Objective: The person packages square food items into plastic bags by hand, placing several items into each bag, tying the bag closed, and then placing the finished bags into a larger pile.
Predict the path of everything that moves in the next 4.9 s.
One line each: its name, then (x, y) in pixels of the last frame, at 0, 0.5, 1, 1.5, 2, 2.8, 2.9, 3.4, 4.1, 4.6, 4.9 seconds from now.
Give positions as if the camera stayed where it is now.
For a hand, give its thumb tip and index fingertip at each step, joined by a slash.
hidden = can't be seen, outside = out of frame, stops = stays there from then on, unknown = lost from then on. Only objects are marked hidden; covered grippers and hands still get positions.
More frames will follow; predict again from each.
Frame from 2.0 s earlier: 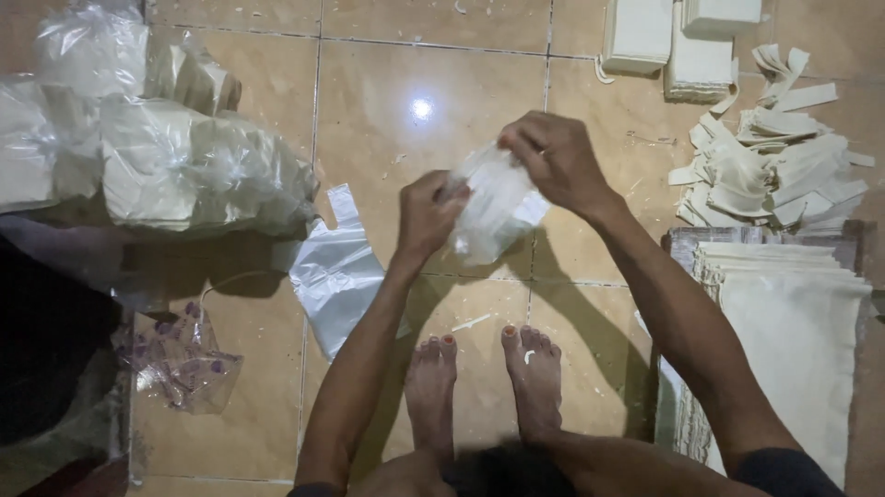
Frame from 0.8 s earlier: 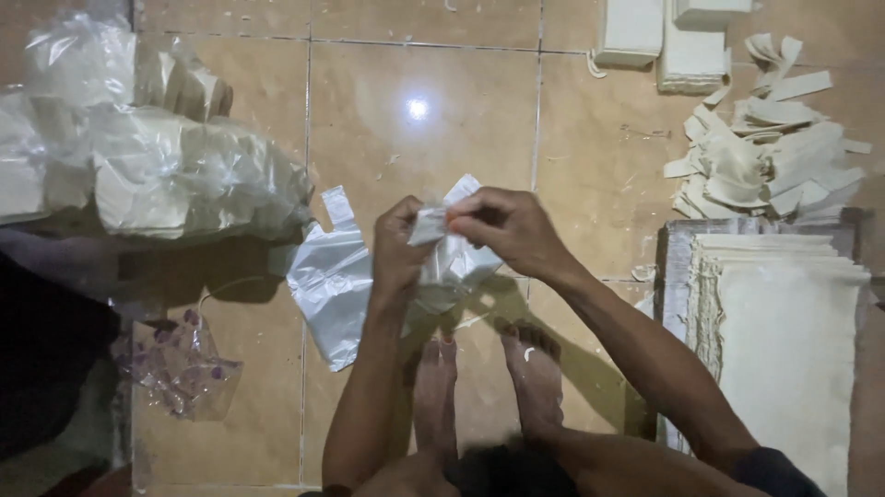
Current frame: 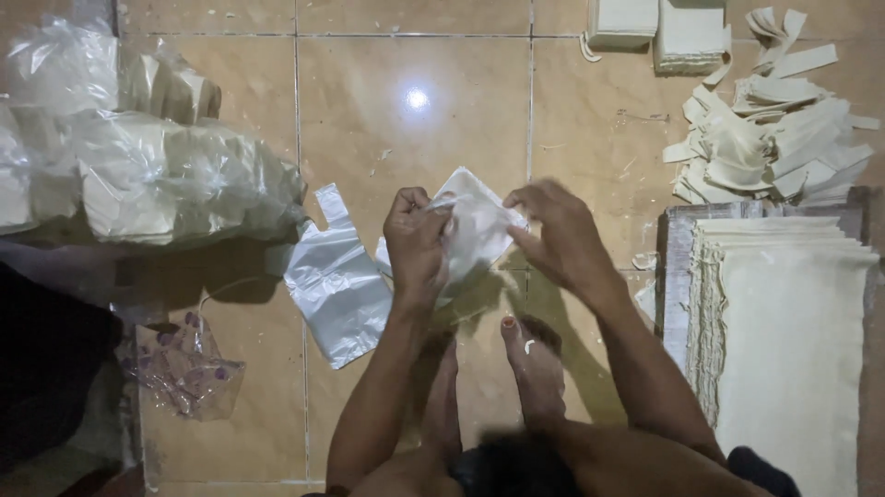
clear plastic bag: (473, 235) (469, 223) (470, 195) (530, 222) (357, 223) (416, 195) (418, 192) (466, 183) (547, 204) (503, 264) (479, 256)
stack of square dough wrappers: (624, 21) (624, 21) (624, 21) (624, 21) (606, 34) (570, 168) (571, 173) (613, 206) (542, 195) (482, 246) (470, 263)
loose bunch of thin plastic bags: (449, 207) (449, 207) (449, 207) (449, 207) (308, 196) (346, 258) stops
flat pack of plastic bags: (336, 286) (336, 286) (336, 286) (336, 286) (259, 279) (275, 332) stops
left hand: (449, 207)/(424, 207) (443, 195)/(444, 189) (459, 194)/(448, 171) (488, 245)/(513, 211) (322, 262)/(327, 223) (393, 229)/(396, 183) (396, 222)/(399, 178) (433, 216)/(454, 162) (535, 268)/(523, 229) (547, 267)/(534, 194) (497, 193)/(491, 189)
right hand: (511, 225)/(511, 220) (500, 221)/(504, 189) (483, 224)/(478, 244) (566, 83)/(570, 71) (569, 29)/outside (569, 176)/(586, 182) (570, 182)/(582, 195) (594, 227)/(619, 201) (544, 208)/(529, 185) (490, 263)/(501, 227) (497, 250)/(490, 247)

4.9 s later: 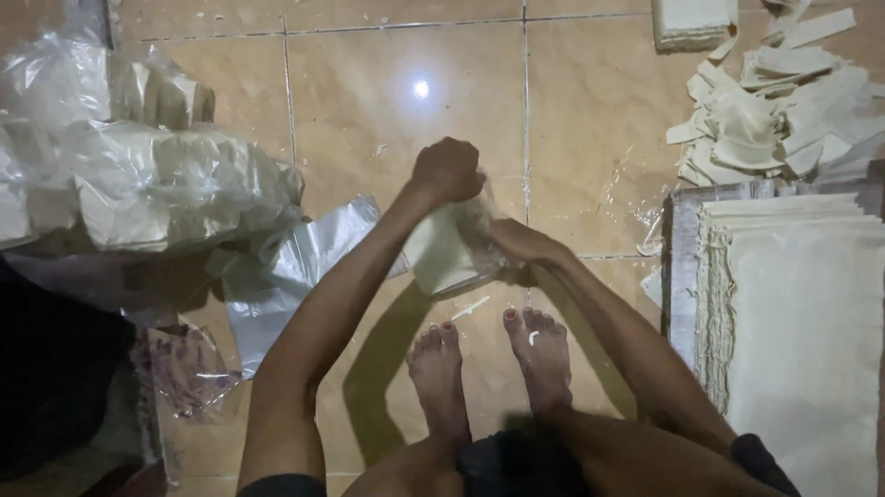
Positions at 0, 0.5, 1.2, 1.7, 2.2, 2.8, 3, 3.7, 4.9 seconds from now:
clear plastic bag: (459, 242) (470, 247) (457, 254) (460, 252) (456, 232) (456, 246) (456, 250) (452, 250) (424, 249)
stack of square dough wrappers: (449, 248) (445, 262) (449, 265) (453, 262) (435, 241) (454, 249) (452, 255) (442, 254) (420, 255)
left hand: (474, 177)/(467, 173) (490, 207)/(486, 166) (471, 220)/(476, 187) (480, 195)/(474, 198) (506, 234)/(486, 208) (433, 193)/(428, 209) (444, 195)/(450, 216) (474, 228)/(483, 188) (429, 264)/(393, 250)
right hand: (474, 234)/(471, 232) (531, 217)/(528, 224) (491, 213)/(491, 211) (489, 211)/(489, 212) (500, 205)/(502, 208) (495, 236)/(494, 250) (497, 215)/(492, 227) (483, 222)/(483, 219) (444, 265)/(464, 238)

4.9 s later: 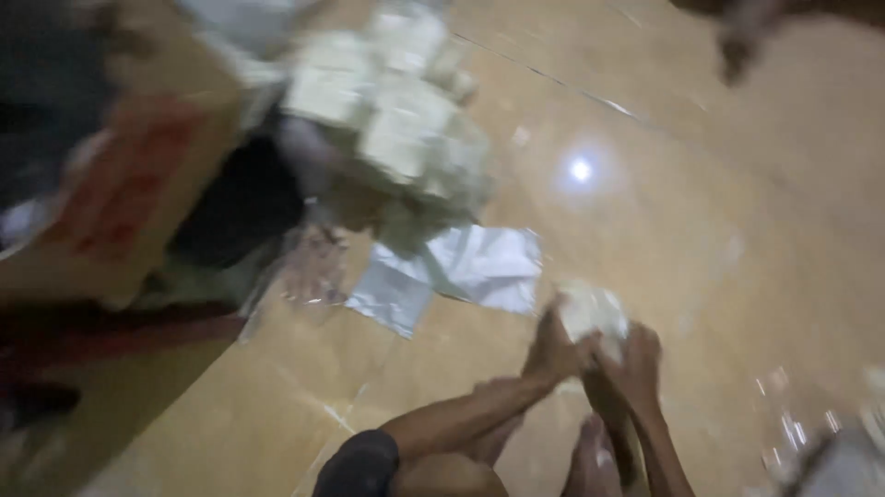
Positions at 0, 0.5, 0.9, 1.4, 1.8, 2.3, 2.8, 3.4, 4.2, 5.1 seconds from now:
clear plastic bag: (592, 318) (491, 49) hidden hidden hidden hidden hidden hidden hidden hidden
stack of square dough wrappers: (592, 320) (491, 49) hidden hidden hidden hidden hidden hidden hidden hidden
clear plastic bag: hidden hidden hidden (468, 250) (540, 253) (661, 251) (604, 241) (622, 280) (608, 295) (654, 327)
loose bunch of thin plastic bags: (487, 266) (487, 266) (487, 266) (478, 256) (543, 261) (664, 260) (549, 302) (617, 315) stops
left hand: (601, 333)/(571, 300) (476, 344)/(484, 333) (460, 346)/(469, 335) (416, 279)/(412, 269) (513, 266)/(465, 197) (589, 258)/(594, 215) (573, 222)/(561, 205) (624, 299)/(623, 265) (610, 286)/(609, 275) (649, 327)/(647, 312)
right hand: (594, 342)/(624, 334) (519, 59)/(530, 21) unknown

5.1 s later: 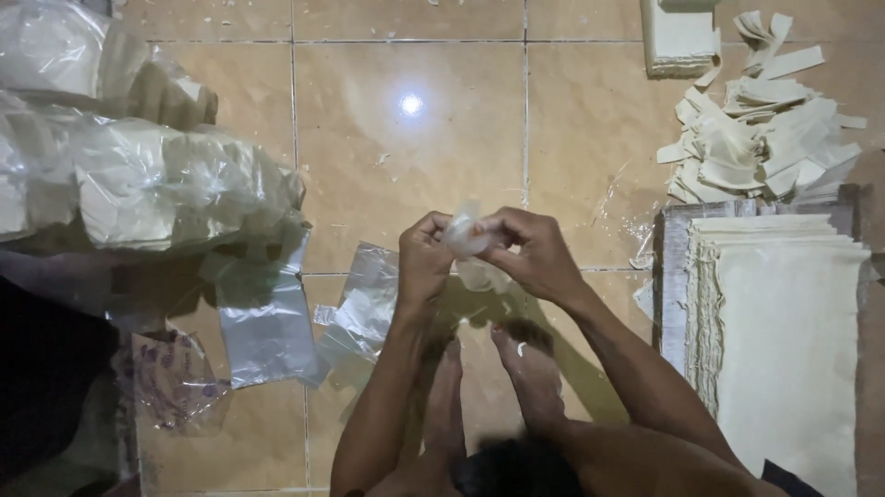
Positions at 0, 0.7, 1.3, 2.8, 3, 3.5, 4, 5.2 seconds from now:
stack of square dough wrappers: (680, 41) (680, 41) (680, 41) (528, 170) (503, 210) (488, 230) (471, 257) (509, 200)
clear plastic bag: (473, 242) (473, 230) (515, 234) (474, 237) (443, 253) (400, 203) (399, 188) (512, 227)
left hand: (473, 241)/(463, 230) (403, 237)/(392, 238) (496, 249)/(496, 258) (428, 262)/(453, 234) (391, 260)/(414, 220) (368, 254)/(378, 193) (371, 238)/(381, 175) (538, 306)/(520, 266)
right hand: (471, 249)/(478, 228) (538, 212)/(540, 214) (500, 265)/(497, 251) (511, 195)/(561, 132) (503, 221)/(541, 170) (491, 240)/(515, 219) (462, 264)/(480, 229) (511, 187)/(522, 195)

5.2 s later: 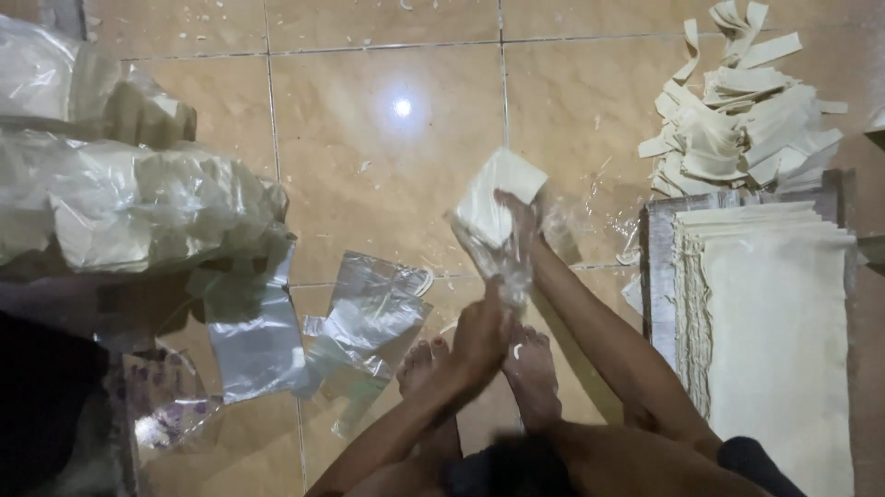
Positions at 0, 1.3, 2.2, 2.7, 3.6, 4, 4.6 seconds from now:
stack of square dough wrappers: (498, 200) (425, 264) (429, 265) (409, 240) (419, 270) (404, 261) (404, 263)
clear plastic bag: (501, 228) (441, 256) (438, 259) (439, 238) (438, 259) (432, 253) (428, 256)
left hand: (528, 310)/(508, 269) (451, 207)/(461, 192) (454, 215)/(452, 205) (486, 240)/(457, 207) (441, 228)/(448, 211) (450, 226)/(448, 200) (450, 230)/(447, 232)
right hand: (500, 187)/(512, 193) (473, 228)/(478, 212) (460, 220)/(459, 223) (480, 217)/(472, 214) (463, 236)/(461, 229) (464, 225)/(467, 215) (460, 232)/(463, 235)

